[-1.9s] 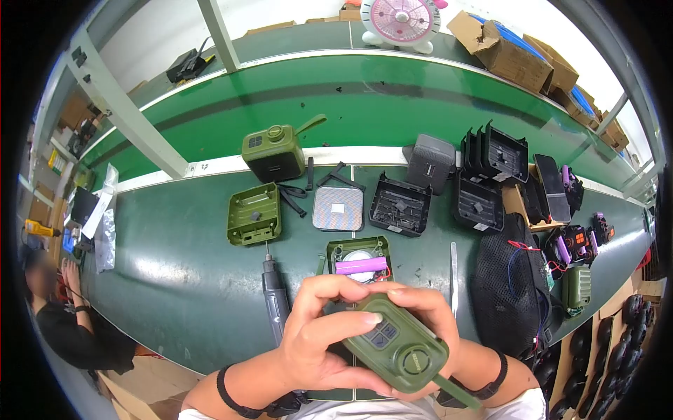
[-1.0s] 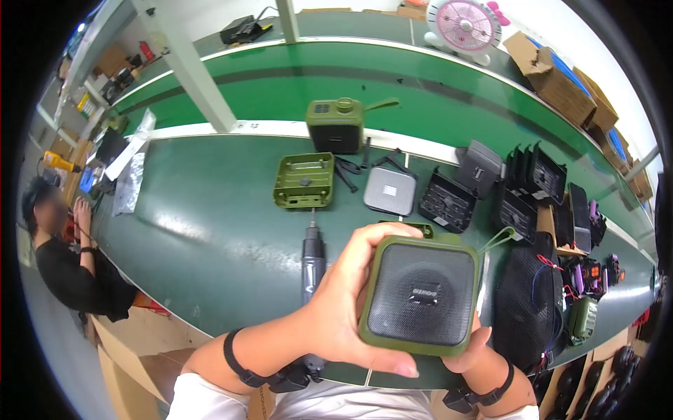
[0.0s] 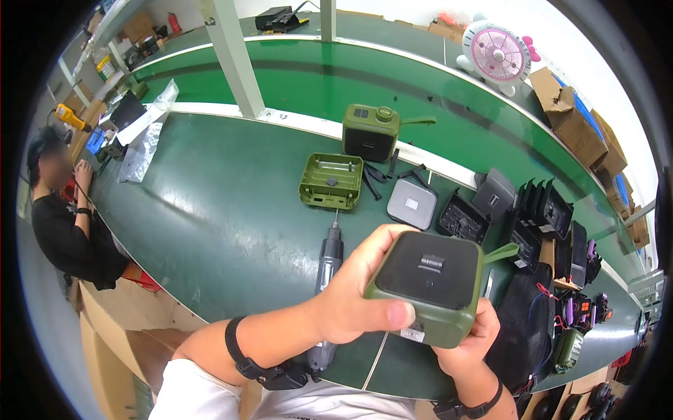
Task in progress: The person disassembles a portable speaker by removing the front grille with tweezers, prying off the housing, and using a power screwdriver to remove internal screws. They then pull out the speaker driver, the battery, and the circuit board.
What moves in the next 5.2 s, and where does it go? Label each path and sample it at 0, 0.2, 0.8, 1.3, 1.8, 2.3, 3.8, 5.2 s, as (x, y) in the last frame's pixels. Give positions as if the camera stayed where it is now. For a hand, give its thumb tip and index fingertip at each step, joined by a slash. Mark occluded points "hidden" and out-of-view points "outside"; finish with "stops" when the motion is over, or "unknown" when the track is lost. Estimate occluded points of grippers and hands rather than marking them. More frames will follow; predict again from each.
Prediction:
green portable speaker: (426, 287) (431, 291) (434, 295) (434, 295) (436, 297) (438, 297) (453, 322) (453, 332)
black front grille: (429, 268) (434, 278) (437, 290) (438, 292) (440, 295) (445, 294) (453, 349) hidden
left hand: (408, 312)/(425, 238) (420, 340)/(426, 238) (423, 364)/(429, 239) (422, 364)/(428, 242) (424, 367)/(432, 244) (429, 361)/(429, 242) (435, 361)/(464, 310) (433, 352)/(457, 316)
right hand: (424, 332)/(451, 315) (425, 333)/(452, 311) (434, 360)/(453, 319) (434, 359)/(453, 321) (435, 360)/(455, 325) (445, 358)/(453, 276) (438, 367)/(441, 293) (419, 373)/(440, 316)

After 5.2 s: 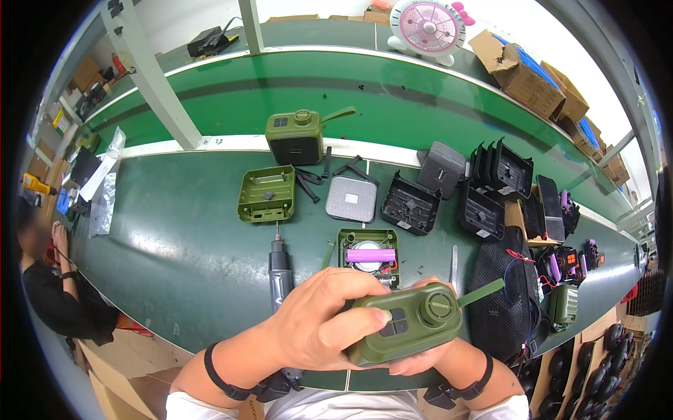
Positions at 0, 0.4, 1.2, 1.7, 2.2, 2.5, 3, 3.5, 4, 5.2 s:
green portable speaker: (406, 324) (405, 324) (406, 325) (404, 321) (354, 272) (329, 257) (356, 277) (401, 322) (403, 325) (388, 299)
black front grille: hidden hidden hidden hidden (330, 248) (304, 231) (347, 262) (406, 352) (406, 355) hidden
left hand: (389, 348)/(387, 313) (389, 349)/(387, 313) (388, 348)/(388, 311) (387, 351)/(384, 306) (281, 319)/(365, 231) (248, 286)/(347, 227) (329, 356)/(340, 227) (394, 358)/(383, 302) (395, 357)/(382, 304) (379, 385)/(380, 255)
right hand: (384, 369)/(396, 308) (384, 369)/(398, 307) (384, 369)/(397, 308) (387, 370)/(395, 297) (380, 379)/(433, 253) (378, 370)/(420, 271) (378, 352)/(417, 277) (434, 360)/(411, 267) (426, 364)/(415, 269) (382, 322)/(416, 309)

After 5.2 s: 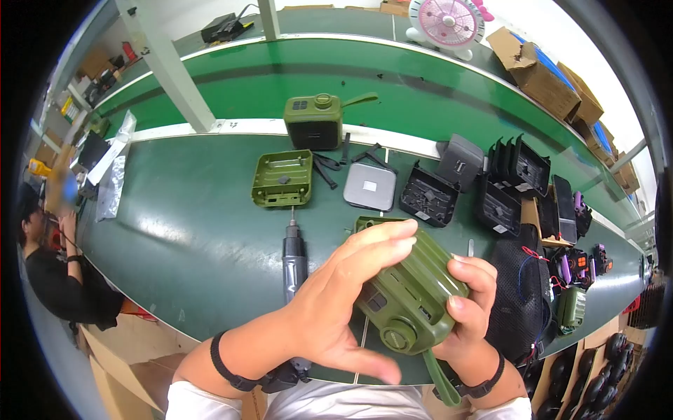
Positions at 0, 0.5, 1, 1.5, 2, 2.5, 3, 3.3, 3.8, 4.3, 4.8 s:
green portable speaker: (410, 289) (414, 296) (418, 303) (422, 301) (491, 250) (493, 222) (478, 221) (434, 234) (388, 258) (378, 275) (381, 290)
black front grille: hidden hidden hidden hidden (471, 271) (484, 232) (471, 229) (427, 255) hidden hidden hidden
open green speaker housing with purple battery: (376, 224) (376, 224) (376, 224) (376, 224) (376, 224) (376, 224) (381, 258) (342, 272) (230, 171) (214, 171) (216, 171)
left hand: (396, 379)/(408, 242) (394, 360)/(418, 258) (408, 374)/(414, 289) (403, 389)/(409, 301) (393, 345)/(341, 216) (371, 296)/(390, 204) (348, 280)/(357, 212) (333, 304)/(312, 222) (247, 225)/(190, 145) (219, 198)/(193, 156) (218, 188)/(197, 143)
right hand: (399, 314)/(438, 301) (398, 315)/(445, 304) (409, 322)/(417, 342) (409, 324)/(413, 351) (477, 303)/(521, 247) (504, 241)/(514, 219) (486, 238)/(498, 220) (435, 255)/(463, 221) (389, 295)/(418, 240) (378, 307)/(397, 256) (379, 316)/(395, 270)

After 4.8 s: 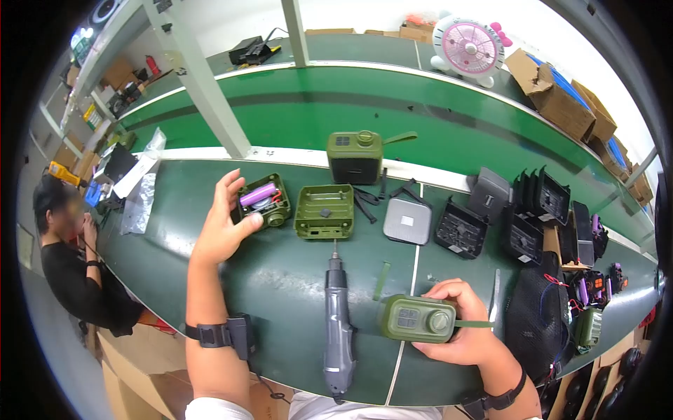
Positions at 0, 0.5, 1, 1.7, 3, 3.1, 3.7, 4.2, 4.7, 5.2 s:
green portable speaker: (419, 319) (416, 318) (416, 319) (416, 318) (419, 318) (419, 318) (438, 307) (549, 269) (546, 257) (434, 317)
black front grille: hidden hidden hidden hidden hidden hidden (435, 319) (567, 277) (558, 251) (432, 317)
open green speaker housing with purple battery: (262, 203) (272, 211) stops
metal tweezers: (494, 297) (494, 297) (494, 297) (494, 297) (494, 297) (494, 297) (494, 297) (494, 297) (491, 290) (417, 309)
left hand: (260, 218)/(236, 171) (283, 174)/(258, 151) (286, 183)/(276, 169) (299, 197)/(296, 176) (322, 298)/(346, 275) (333, 318)/(354, 305) (326, 317)/(351, 299) (438, 334)/(447, 323) (484, 344)/(491, 338) (413, 317)/(422, 310)
right hand: (415, 343)/(432, 301) (414, 343)/(435, 298) (415, 343)/(434, 299) (412, 347)/(423, 299) (416, 352)/(437, 290) (417, 352)/(435, 294) (461, 304)/(455, 277) (590, 268)/(549, 222) (584, 258)/(547, 219) (450, 305)/(447, 276)

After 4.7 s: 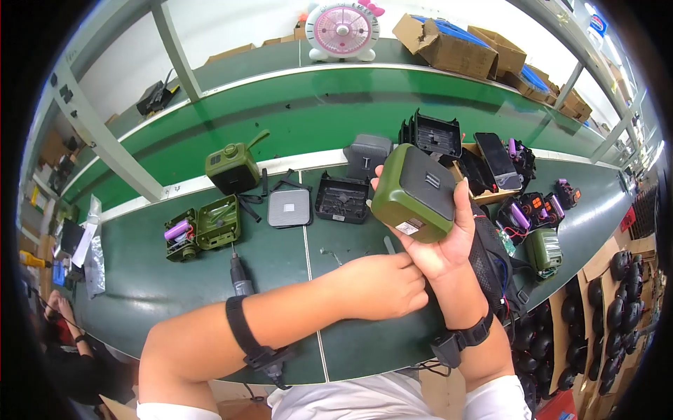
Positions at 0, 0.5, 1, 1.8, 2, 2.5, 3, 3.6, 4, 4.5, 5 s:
green portable speaker: (416, 193) (321, 285) (315, 289) (308, 294) (305, 294) (308, 293) (297, 311) stops
black front grille: (429, 182) (319, 286) (316, 288) (309, 296) (307, 293) (310, 292) (298, 310) stops
metal tweezers: (389, 246) (287, 279) (281, 312) (291, 317) (294, 318) (300, 321) (277, 327) hidden hidden hidden hidden
left hand: (400, 299)/(404, 292) (276, 286)/(284, 278) (272, 320)/(272, 319) (285, 323)/(287, 322) (290, 327)/(291, 325) (286, 331)/(290, 327) (271, 332)/(270, 336) (285, 343)/(288, 342) (278, 345)/(282, 343) stops
right hand: (466, 177)/(404, 157) (326, 269)/(327, 245) (330, 296)/(360, 269) (303, 320)/(283, 278) (296, 318)/(285, 270) (292, 318)/(280, 264) (294, 339)/(284, 265) (293, 336)/(279, 276) (284, 333)/(282, 274) (292, 334)/(287, 290) (299, 331)/(289, 290)

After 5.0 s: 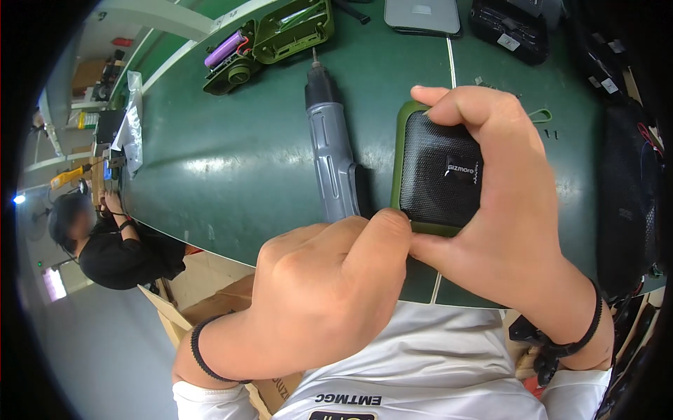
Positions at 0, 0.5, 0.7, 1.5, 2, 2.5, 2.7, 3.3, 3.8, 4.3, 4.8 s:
green portable speaker: (442, 170) (423, 188) (416, 187) (417, 188) (418, 188) (425, 184) (427, 182) (425, 183) (446, 193) (442, 205) (454, 193)
black front grille: (446, 170) (426, 187) (418, 187) (423, 188) (424, 188) (431, 184) (433, 182) (431, 186) (448, 195) (433, 203) (439, 189)
metal tweezers: hidden hidden (373, 241) hidden hidden hidden hidden (415, 223) (381, 253) (448, 288) (448, 265)
left hand: (383, 236)/(390, 233) (350, 189)/(353, 197) (348, 249)/(350, 256) (346, 258)/(352, 257) (357, 257)/(364, 248) (363, 250)/(370, 242) (371, 245)/(376, 239) (388, 227)/(393, 227) (370, 272)/(371, 241) (437, 299)/(434, 264) (443, 277)/(431, 246)
right hand: (423, 210)/(443, 117) (387, 230)/(402, 116) (385, 237)/(405, 122) (390, 226)/(394, 128) (396, 226)/(402, 137) (403, 223)/(412, 123) (406, 220)/(413, 109) (406, 230)/(406, 102) (465, 253)/(434, 107) (461, 266)/(441, 136) (463, 252)/(448, 123)

